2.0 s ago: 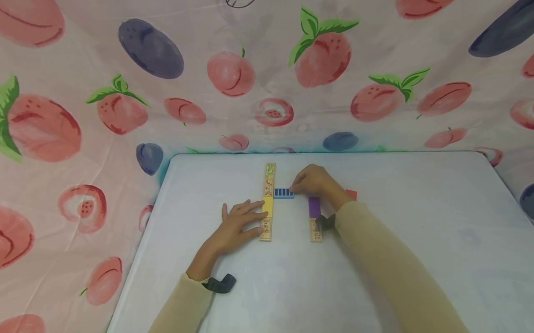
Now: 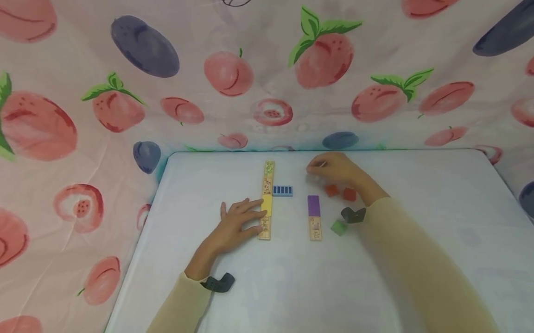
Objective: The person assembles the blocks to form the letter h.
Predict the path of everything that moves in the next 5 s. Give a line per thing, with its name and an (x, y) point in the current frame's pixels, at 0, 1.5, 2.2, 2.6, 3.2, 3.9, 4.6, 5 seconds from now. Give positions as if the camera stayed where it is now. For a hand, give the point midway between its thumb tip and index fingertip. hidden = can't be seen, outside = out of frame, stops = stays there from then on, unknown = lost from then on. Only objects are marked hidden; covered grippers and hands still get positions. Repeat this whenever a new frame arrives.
orange square block: (332, 191) (332, 192) (326, 189) (314, 185) (302, 188) (299, 190) stops
right hand: (309, 172) (333, 193) (327, 186) (315, 182) (304, 185) (300, 188) stops

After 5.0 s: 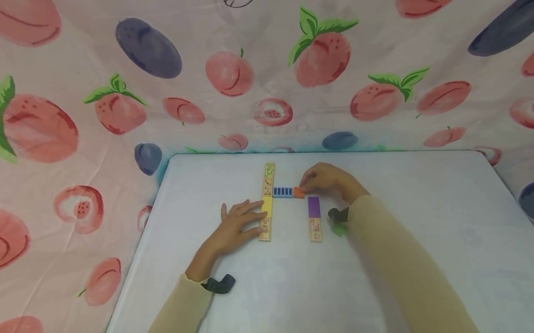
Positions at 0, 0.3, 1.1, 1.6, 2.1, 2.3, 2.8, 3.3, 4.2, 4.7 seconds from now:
red square block: (349, 196) (349, 196) (349, 196) (349, 196) (349, 196) (349, 196) (350, 195) (350, 194) (350, 196) (337, 191)
right hand: (303, 189) (303, 190) (303, 190) (311, 179) (336, 180) (342, 183) (349, 190) (351, 192) (351, 196) (339, 190)

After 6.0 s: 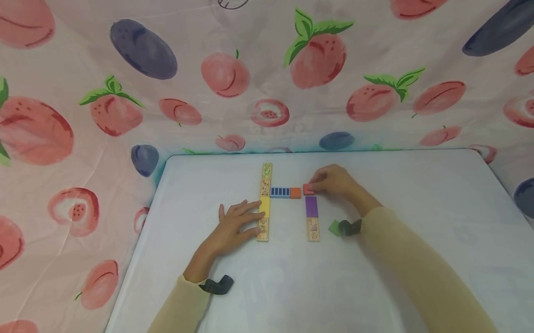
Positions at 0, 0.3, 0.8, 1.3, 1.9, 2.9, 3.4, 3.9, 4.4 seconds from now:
right hand: (310, 187) (309, 187) (308, 189) (308, 190) (308, 190) (308, 190) (309, 187) (325, 199) (335, 222)

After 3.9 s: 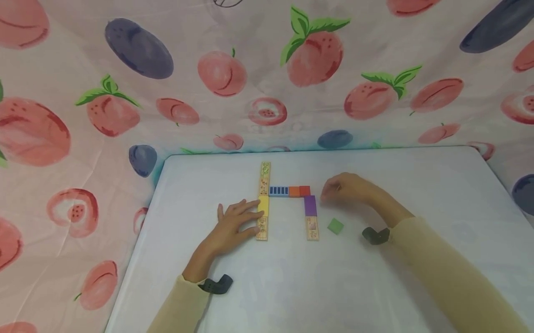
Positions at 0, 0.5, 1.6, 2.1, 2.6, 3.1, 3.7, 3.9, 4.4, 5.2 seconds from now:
green square block: (335, 226) (335, 226) (337, 228) (331, 206) (321, 193) (318, 189) stops
right hand: (323, 198) (333, 220) (340, 227) (333, 204) (323, 191) (320, 188) (318, 188) (318, 188) (317, 188) (313, 190)

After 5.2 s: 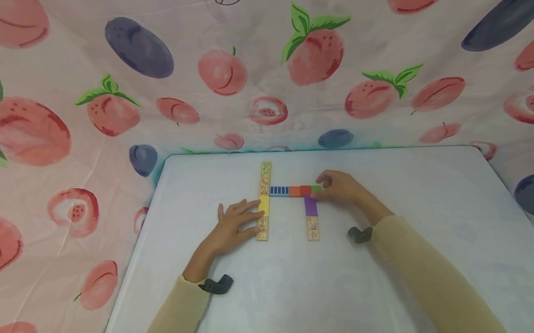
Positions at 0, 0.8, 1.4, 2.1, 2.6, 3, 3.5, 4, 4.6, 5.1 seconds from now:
right hand: (314, 190) (318, 191) (319, 193) (318, 193) (320, 191) (319, 205) (315, 223) (314, 227) (318, 229) (315, 234)

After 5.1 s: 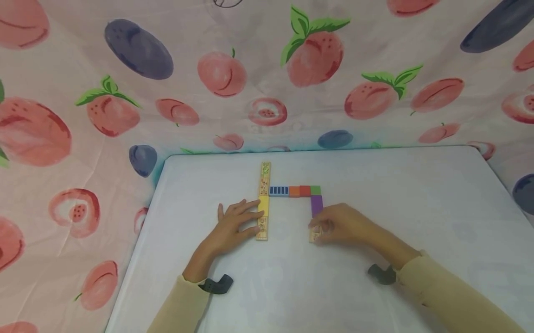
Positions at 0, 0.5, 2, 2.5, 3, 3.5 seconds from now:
right hand: (314, 234) (319, 234) (324, 228) stops

